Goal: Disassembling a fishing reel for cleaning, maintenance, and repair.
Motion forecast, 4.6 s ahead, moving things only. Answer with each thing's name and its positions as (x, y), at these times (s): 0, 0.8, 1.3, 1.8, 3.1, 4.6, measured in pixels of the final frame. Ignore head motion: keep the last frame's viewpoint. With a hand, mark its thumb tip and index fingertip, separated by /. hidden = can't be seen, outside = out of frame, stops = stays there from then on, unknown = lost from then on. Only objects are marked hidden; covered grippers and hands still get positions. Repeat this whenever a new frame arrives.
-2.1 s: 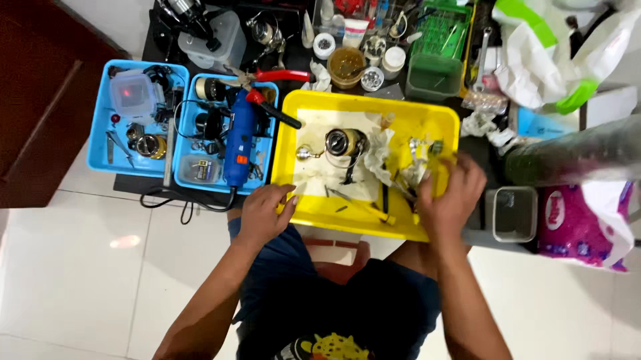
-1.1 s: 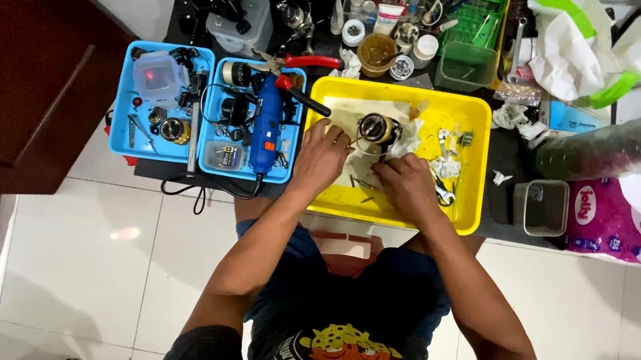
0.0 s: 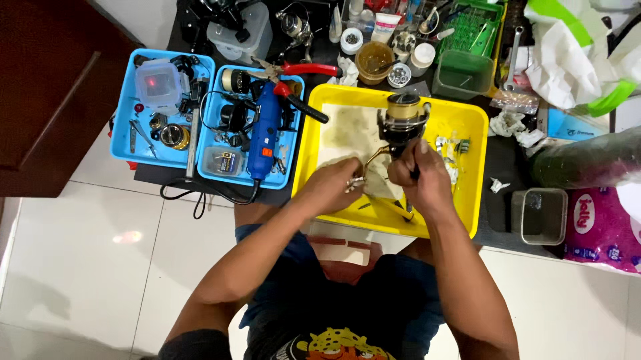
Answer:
black spinning reel body: (403, 130) (388, 154) (391, 157) (394, 154) (401, 142) (348, 145)
gold reel crank handle: (365, 169) (346, 155) (349, 153) (346, 156) (366, 131) (366, 131)
gold reel spool: (403, 106) (390, 131) (393, 134) (398, 129) (413, 117) (375, 143)
black round drag knob: (404, 98) (390, 124) (394, 127) (399, 120) (417, 107) (386, 142)
left hand: (363, 189)/(358, 175) (349, 153)/(352, 145) (344, 149)/(345, 145) (343, 156)/(346, 150) (352, 169)/(358, 156) (359, 157)/(362, 133)
right hand: (425, 142)/(411, 166) (418, 164)/(409, 189) (420, 170)/(412, 196) (424, 169)/(412, 194) (460, 157)/(438, 186) (397, 141)/(388, 137)

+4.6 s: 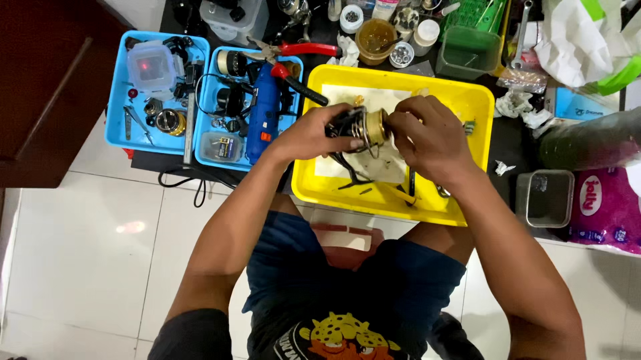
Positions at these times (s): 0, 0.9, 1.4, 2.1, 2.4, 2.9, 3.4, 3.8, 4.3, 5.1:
black spinning reel body: (347, 130) (357, 170) (352, 166) (355, 155) (353, 151) (355, 142) (356, 141) (356, 139) stops
gold reel spool: (375, 127) (382, 165) (376, 151) (381, 153) (380, 151) (384, 144) (386, 143) (385, 141) stops
black round drag knob: (386, 126) (392, 163) (384, 148) (392, 154) (391, 151) (395, 144) (397, 143) (396, 141) (400, 142) (401, 138)
silver wrench: hidden (427, 175) (424, 159) hidden hidden hidden hidden hidden hidden hidden
thin black screwdriver: (412, 182) (412, 182) (413, 174) (402, 168) stops
left hand: (359, 141)/(361, 117) (360, 171)/(368, 157) (361, 154)/(365, 151) (366, 168)/(368, 146) (362, 164)/(362, 145) (364, 158)/(363, 136) (368, 161)/(366, 132) (367, 160)/(366, 130) (370, 158)/(370, 125) (370, 155)/(370, 121)
right hand: (397, 124)/(389, 119) (461, 145)/(474, 136) (425, 173)/(438, 166) (404, 153)/(401, 156) (399, 152)/(391, 146) (405, 146)/(401, 132) (408, 138)/(399, 142) (411, 138)/(405, 135) stops

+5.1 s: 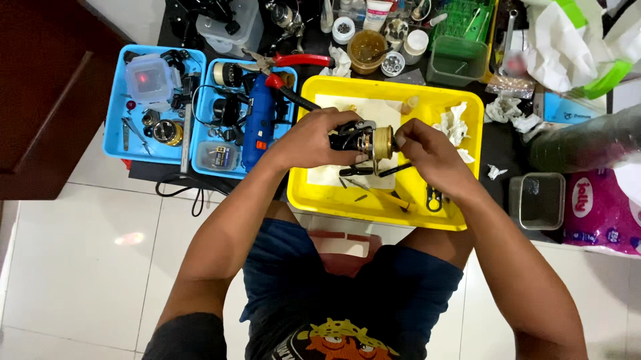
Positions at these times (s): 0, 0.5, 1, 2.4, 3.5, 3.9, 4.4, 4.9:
black spinning reel body: (353, 141) (352, 143) (352, 144) (355, 143) (336, 151) (345, 154) (339, 143) (299, 146)
gold reel spool: (382, 142) (382, 145) (382, 144) (384, 144) (359, 137) (372, 146) (412, 120) (415, 126)
black round drag knob: (395, 142) (395, 145) (395, 144) (397, 144) (399, 140) (396, 142) (374, 137) (374, 137)
left hand: (364, 159)/(364, 126) (364, 163)/(366, 128) (361, 162)/(363, 129) (369, 161)/(368, 128) (342, 149)/(349, 135) (356, 160)/(357, 147) (349, 151)/(352, 134) (285, 128)/(309, 120)
right hand: (406, 140)/(397, 139) (402, 141)/(396, 144) (398, 156)/(397, 138) (402, 144)/(400, 141) (402, 147)/(404, 135) (409, 143)/(411, 136) (417, 128)/(424, 102) (389, 144)/(400, 116)

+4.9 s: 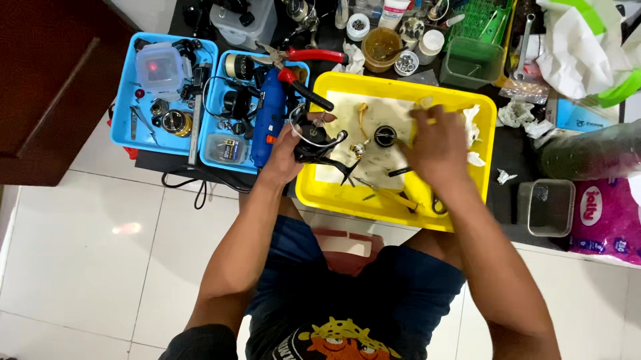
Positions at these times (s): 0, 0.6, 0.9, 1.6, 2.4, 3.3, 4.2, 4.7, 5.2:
black spinning reel body: (312, 142) (313, 140) (327, 140) (356, 147) (346, 142) (341, 133) (345, 129) stops
gold reel crank handle: (362, 130) (417, 109) (582, 94) (506, 123) hidden hidden hidden hidden hidden
left hand: (300, 123)/(324, 116) (288, 126)/(331, 116) (307, 127)/(332, 118) (366, 165)/(369, 133) (357, 160)/(362, 123) (349, 156)/(352, 127) (352, 149)/(345, 132) (353, 144)/(349, 123) (354, 146)/(354, 117)
right hand: (401, 143)/(413, 115) (403, 121)/(409, 97) (536, 92)/(569, 83) (506, 142)/(508, 138) (373, 149)/(375, 136) (366, 143)/(364, 134) (368, 137)/(368, 129) stops

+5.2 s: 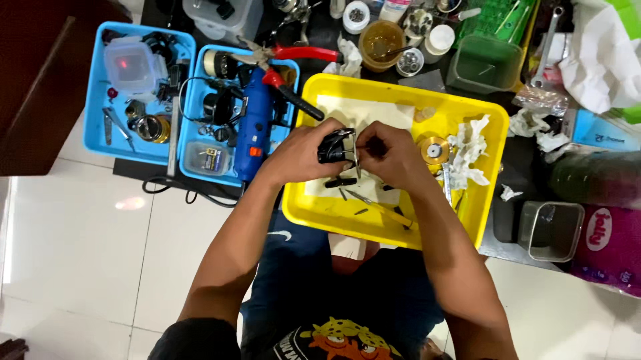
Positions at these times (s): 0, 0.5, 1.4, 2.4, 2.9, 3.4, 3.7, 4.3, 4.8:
right hand: (362, 155)/(360, 143) (363, 156)/(362, 146) (362, 158)/(360, 147) (363, 158)/(366, 146) (360, 165)/(359, 151) (359, 168)/(363, 161) (353, 174)/(362, 161) (362, 163)/(362, 148) (364, 164)/(366, 150)

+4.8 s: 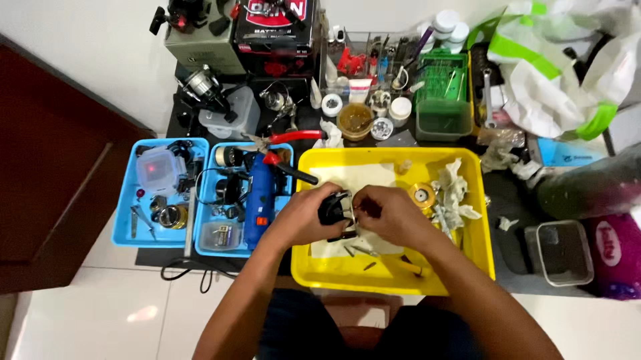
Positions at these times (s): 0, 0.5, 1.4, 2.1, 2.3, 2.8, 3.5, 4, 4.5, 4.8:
black spinning reel body: (335, 209) (338, 208) (341, 206) (337, 206) (332, 203) (301, 197) (300, 205) (292, 205) (295, 205) (298, 208)
left hand: (346, 227)/(343, 191) (347, 228)/(347, 192) (348, 225)/(347, 194) (346, 225)/(345, 195) (339, 222)/(340, 194) (313, 203)/(313, 183) (294, 202)/(305, 184) (282, 197)/(299, 181) (288, 200)/(299, 183) (292, 202)/(298, 184)
right hand: (357, 217)/(356, 204) (357, 219)/(360, 207) (361, 218)/(362, 203) (361, 217)/(366, 204) (362, 213)/(360, 201) (362, 206)/(360, 197) (341, 226)/(337, 218) (332, 222)/(325, 203) (314, 213)/(315, 183) (355, 210)/(354, 190)

